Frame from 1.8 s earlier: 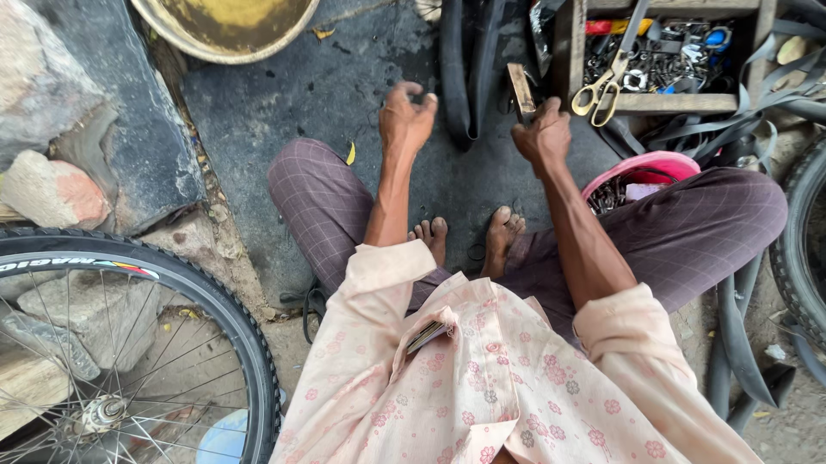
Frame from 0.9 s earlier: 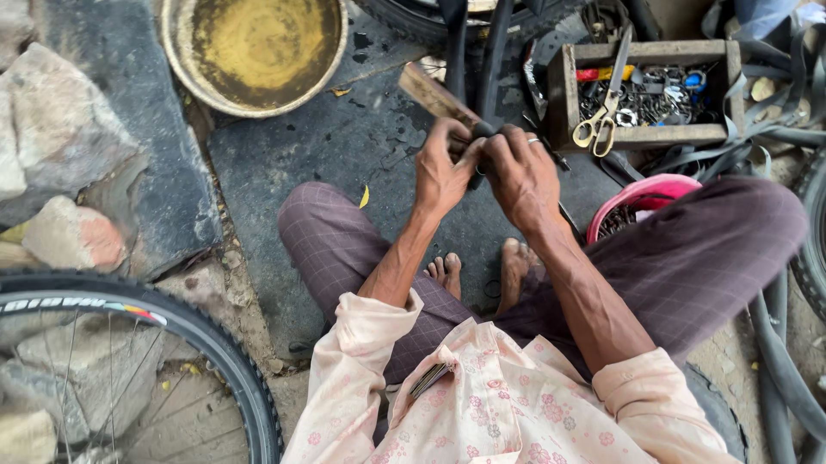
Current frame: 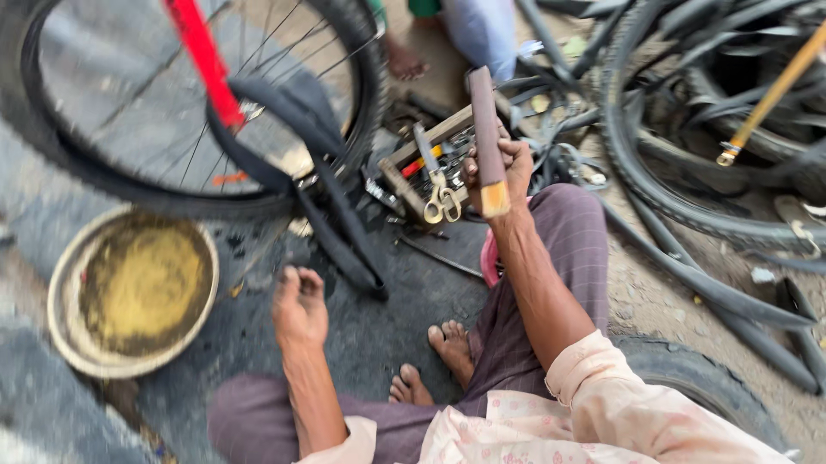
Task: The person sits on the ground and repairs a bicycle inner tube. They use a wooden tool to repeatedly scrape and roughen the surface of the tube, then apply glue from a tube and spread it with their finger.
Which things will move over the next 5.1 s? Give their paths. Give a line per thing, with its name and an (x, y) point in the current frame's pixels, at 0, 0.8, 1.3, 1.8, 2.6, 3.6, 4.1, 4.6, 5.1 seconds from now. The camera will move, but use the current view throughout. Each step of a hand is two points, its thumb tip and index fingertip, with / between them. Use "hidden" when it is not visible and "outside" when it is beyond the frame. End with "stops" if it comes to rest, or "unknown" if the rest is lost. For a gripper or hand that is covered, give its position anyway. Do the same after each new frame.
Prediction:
wooden sanding stick: (488, 142) (406, 233) (350, 261) (398, 252) (437, 208) (452, 218) (471, 213) (418, 207) (512, 142)
small gray rubber patch: (323, 272) (340, 277) (343, 278) (341, 264) (328, 274) (194, 302) outside outside (434, 331)
left hand: (286, 274)/(284, 266) (338, 292)/(336, 288) (346, 280)/(358, 282) (336, 272)/(352, 270) (331, 286)/(340, 272) (210, 317)/(217, 310) outside outside (424, 336)/(420, 324)
right hand: (502, 138)/(486, 117) (392, 216)/(383, 189) (349, 269)/(327, 246) (382, 220)/(378, 198) (420, 174)/(408, 181) (404, 173)/(404, 183) (436, 174)/(436, 185) (410, 185)/(413, 200) (508, 101)/(489, 118)

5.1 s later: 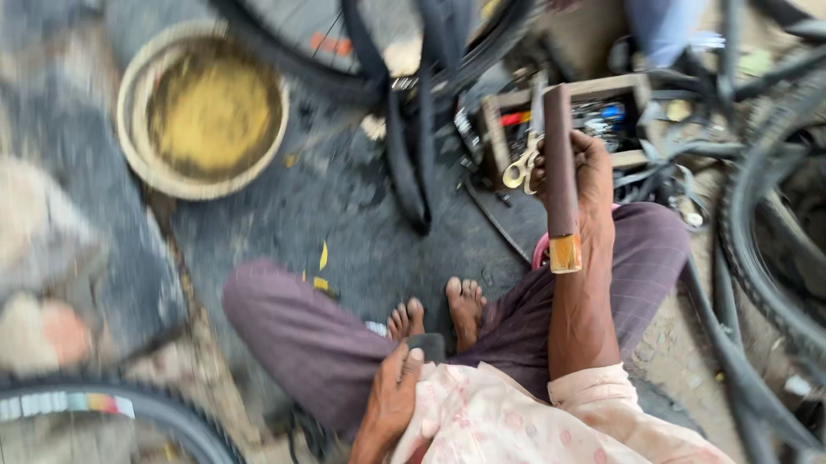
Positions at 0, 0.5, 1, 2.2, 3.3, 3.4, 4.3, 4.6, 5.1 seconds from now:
wooden sanding stick: (561, 178) (674, 200) (651, 212) (424, 229) hidden hidden (728, 136) (463, 151) (457, 196)
small gray rubber patch: (427, 347) hidden hidden (329, 258) hidden hidden hidden (142, 202) (248, 254)
left hand: (418, 352)/(412, 335) (577, 384)/(589, 379) (563, 356)/(572, 348) (329, 273)/(341, 278) (72, 119)/(86, 121) (74, 121)/(89, 122) (48, 150)/(58, 139) (149, 210)/(159, 196) (250, 257)/(259, 254)
right hand: (571, 135)/(544, 146) (718, 157)/(685, 153) (688, 175)/(654, 171) (416, 196)/(404, 201) (594, 14)/(586, 18) (547, 52)/(541, 55) (581, 34)/(581, 32) (468, 117)/(460, 121) (454, 158)/(443, 166)

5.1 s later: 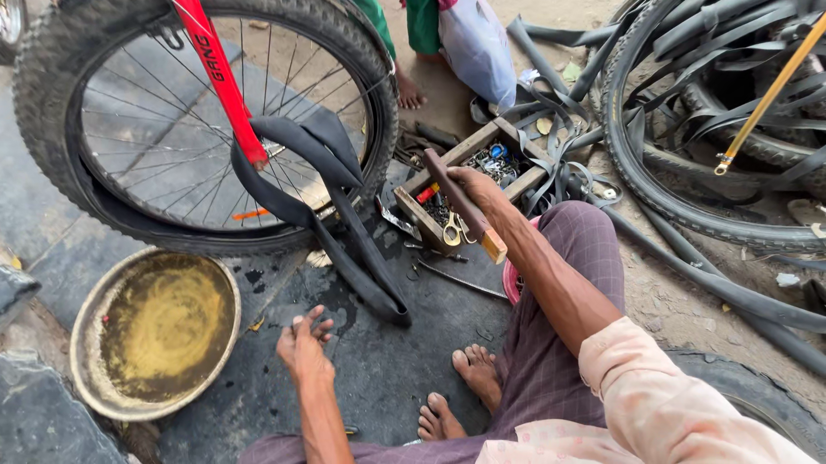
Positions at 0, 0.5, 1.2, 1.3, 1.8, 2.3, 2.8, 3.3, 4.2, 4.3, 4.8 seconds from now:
wooden sanding stick: (465, 205) (457, 216) (483, 216) (481, 245) (458, 298) (440, 332) (431, 318) (412, 281) (492, 193) stops
small gray rubber patch: (296, 317) (311, 315) (351, 285) (350, 288) (354, 285) (358, 289) (362, 293) (366, 296) (311, 330) (310, 318) (370, 275)
phone with colorful cover: hidden hidden hidden outside outside outside outside hidden hidden hidden (447, 157)
left hand: (298, 319)/(305, 315) (316, 316)/(319, 307) (352, 300)/(367, 293) (351, 307)/(364, 297) (357, 304)/(369, 303) (370, 308)/(375, 294) (373, 301)/(388, 298) (371, 303)/(376, 315) (312, 340)/(319, 348) (315, 327)/(322, 333) (375, 281)/(382, 287)
right hand: (449, 172)/(442, 182) (448, 185)/(442, 192) (439, 203)/(441, 180) (435, 230)/(435, 211) (420, 254)/(416, 251) (400, 280)/(391, 259) (392, 281)/(387, 266) (380, 247)/(382, 236) outside outside (461, 158)/(450, 153)

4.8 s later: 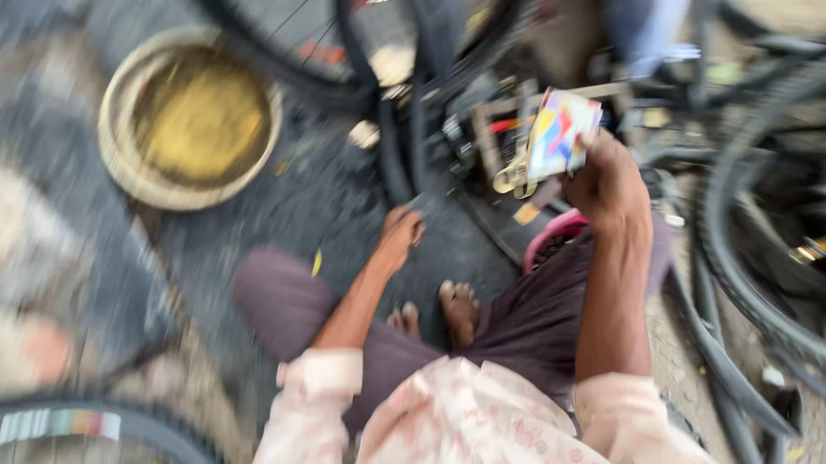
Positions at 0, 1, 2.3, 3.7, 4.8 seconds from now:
small gray rubber patch: (419, 205) (433, 218) (435, 230) (437, 230) (438, 223)
phone with colorful cover: (563, 133) outside (429, 284) hidden hidden
left hand: (421, 213)/(424, 223) (428, 227)/(436, 230) (431, 236)/(438, 240) (432, 239)/(440, 241) (431, 224)/(437, 239)
right hand: (592, 141)/(580, 129) outside (508, 282)/(504, 255) outside/(428, 462) (458, 399)/(420, 394)

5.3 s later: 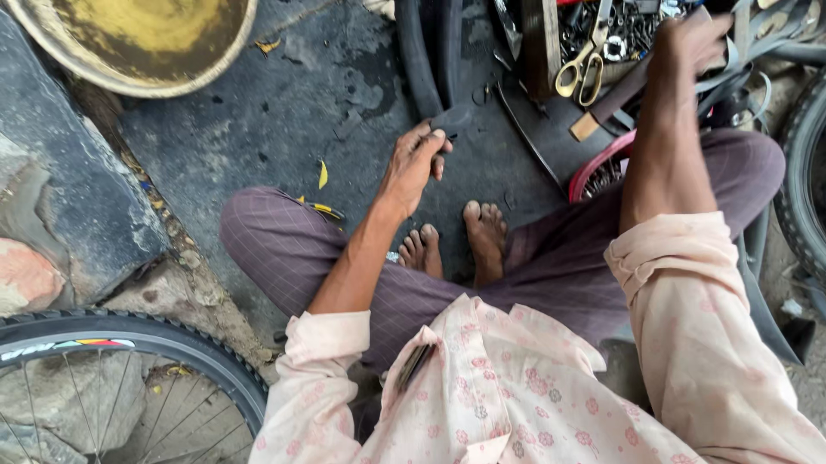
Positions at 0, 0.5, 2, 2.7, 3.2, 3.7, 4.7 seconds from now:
wooden sanding stick: (626, 88) (618, 67) (513, 149) (487, 57) (509, 55) (538, 52) (498, 55)
small gray rubber patch: (450, 120) (429, 102) (424, 117) (440, 132) (441, 124) (436, 122) (449, 124)
left hand: (441, 133)/(454, 125) (429, 124)/(442, 109) (417, 146)/(421, 163) (442, 159)/(459, 147) (433, 153)/(438, 138) (446, 146)/(456, 160) (442, 152)/(446, 165)
right hand: (679, 39)/(727, 17) outside (519, 84)/(532, 82) outside unknown

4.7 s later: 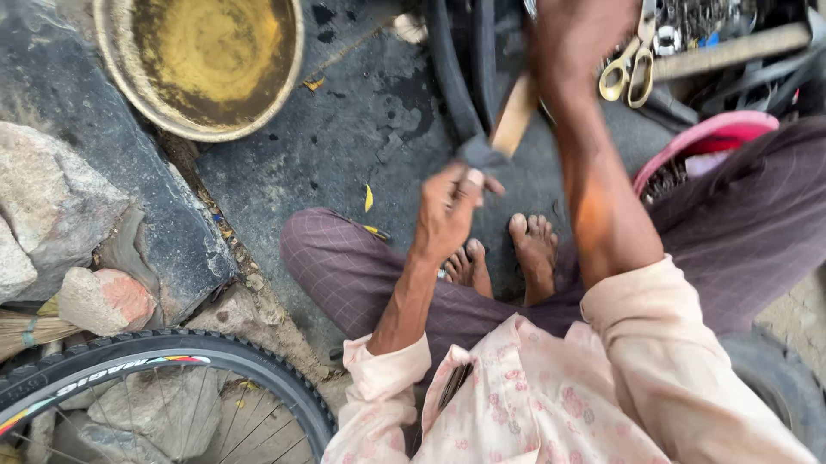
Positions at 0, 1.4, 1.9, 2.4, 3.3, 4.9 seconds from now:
wooden sanding stick: (529, 84) hidden (551, 96) (557, 97) (510, 119) (556, 95)
left hand: (475, 182)/(481, 194) (473, 176)/(488, 168) (474, 176)/(484, 142) (466, 173)/(479, 139) (483, 187)/(496, 156) (483, 171)/(494, 161)

